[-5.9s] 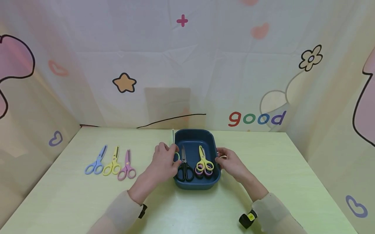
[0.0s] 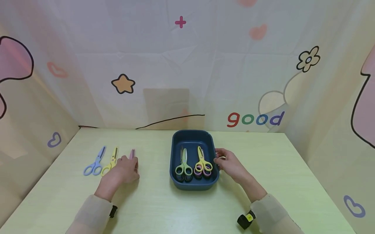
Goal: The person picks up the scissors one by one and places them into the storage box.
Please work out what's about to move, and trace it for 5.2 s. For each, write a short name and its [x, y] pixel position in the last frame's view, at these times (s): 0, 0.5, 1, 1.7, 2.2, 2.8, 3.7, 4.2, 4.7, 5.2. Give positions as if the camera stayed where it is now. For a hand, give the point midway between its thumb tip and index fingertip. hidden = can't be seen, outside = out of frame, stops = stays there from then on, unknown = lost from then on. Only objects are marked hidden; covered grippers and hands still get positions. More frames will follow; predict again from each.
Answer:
pink scissors: [130, 163] [136, 160] [146, 153] [160, 149] [172, 148] [185, 151] [186, 161] stops
left hand: [142, 168] [147, 166] [158, 158] [171, 155] [182, 155] [193, 160] [195, 166] [194, 165] [185, 157] [165, 154]

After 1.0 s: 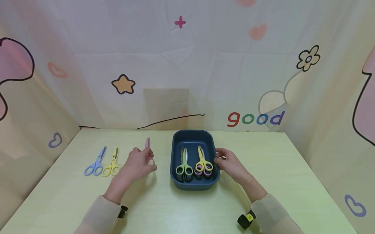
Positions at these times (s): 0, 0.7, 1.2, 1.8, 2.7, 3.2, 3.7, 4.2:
pink scissors: [146, 153] [160, 149] [173, 148] [185, 151] [186, 161] stops
left hand: [158, 158] [171, 155] [182, 155] [194, 160] [195, 166] [195, 165] [185, 156] [165, 154]

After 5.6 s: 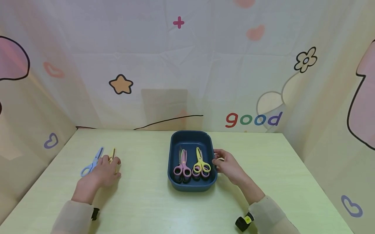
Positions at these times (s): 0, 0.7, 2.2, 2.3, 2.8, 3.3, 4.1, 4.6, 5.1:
yellow scissors: [111, 161] [111, 162] [135, 149] [137, 148] [149, 145] [165, 146] [183, 153] [183, 161] [183, 159]
left hand: [128, 165] [124, 167] [146, 156] [149, 155] [159, 151] [174, 153] [191, 161] [190, 166] [192, 165]

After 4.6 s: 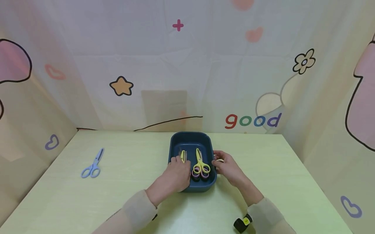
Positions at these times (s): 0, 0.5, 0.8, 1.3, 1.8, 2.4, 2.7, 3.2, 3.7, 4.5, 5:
light blue scissors: [94, 164] [94, 164] [94, 164] [94, 164] [94, 164] [94, 164] [94, 164] [94, 164] [97, 162] [100, 161] [102, 161]
left hand: [190, 167] [192, 166] [189, 164] [172, 157] [149, 158] [130, 160] [123, 162] [109, 163] [108, 165] unknown

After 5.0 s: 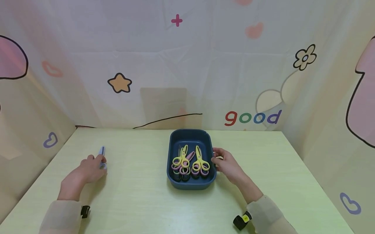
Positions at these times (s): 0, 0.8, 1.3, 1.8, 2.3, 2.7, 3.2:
light blue scissors: [101, 159] [120, 149] [137, 148] [150, 147] [167, 146] [181, 145] hidden
left hand: [112, 161] [132, 153] [147, 154] [160, 152] [176, 153] [188, 153] unknown

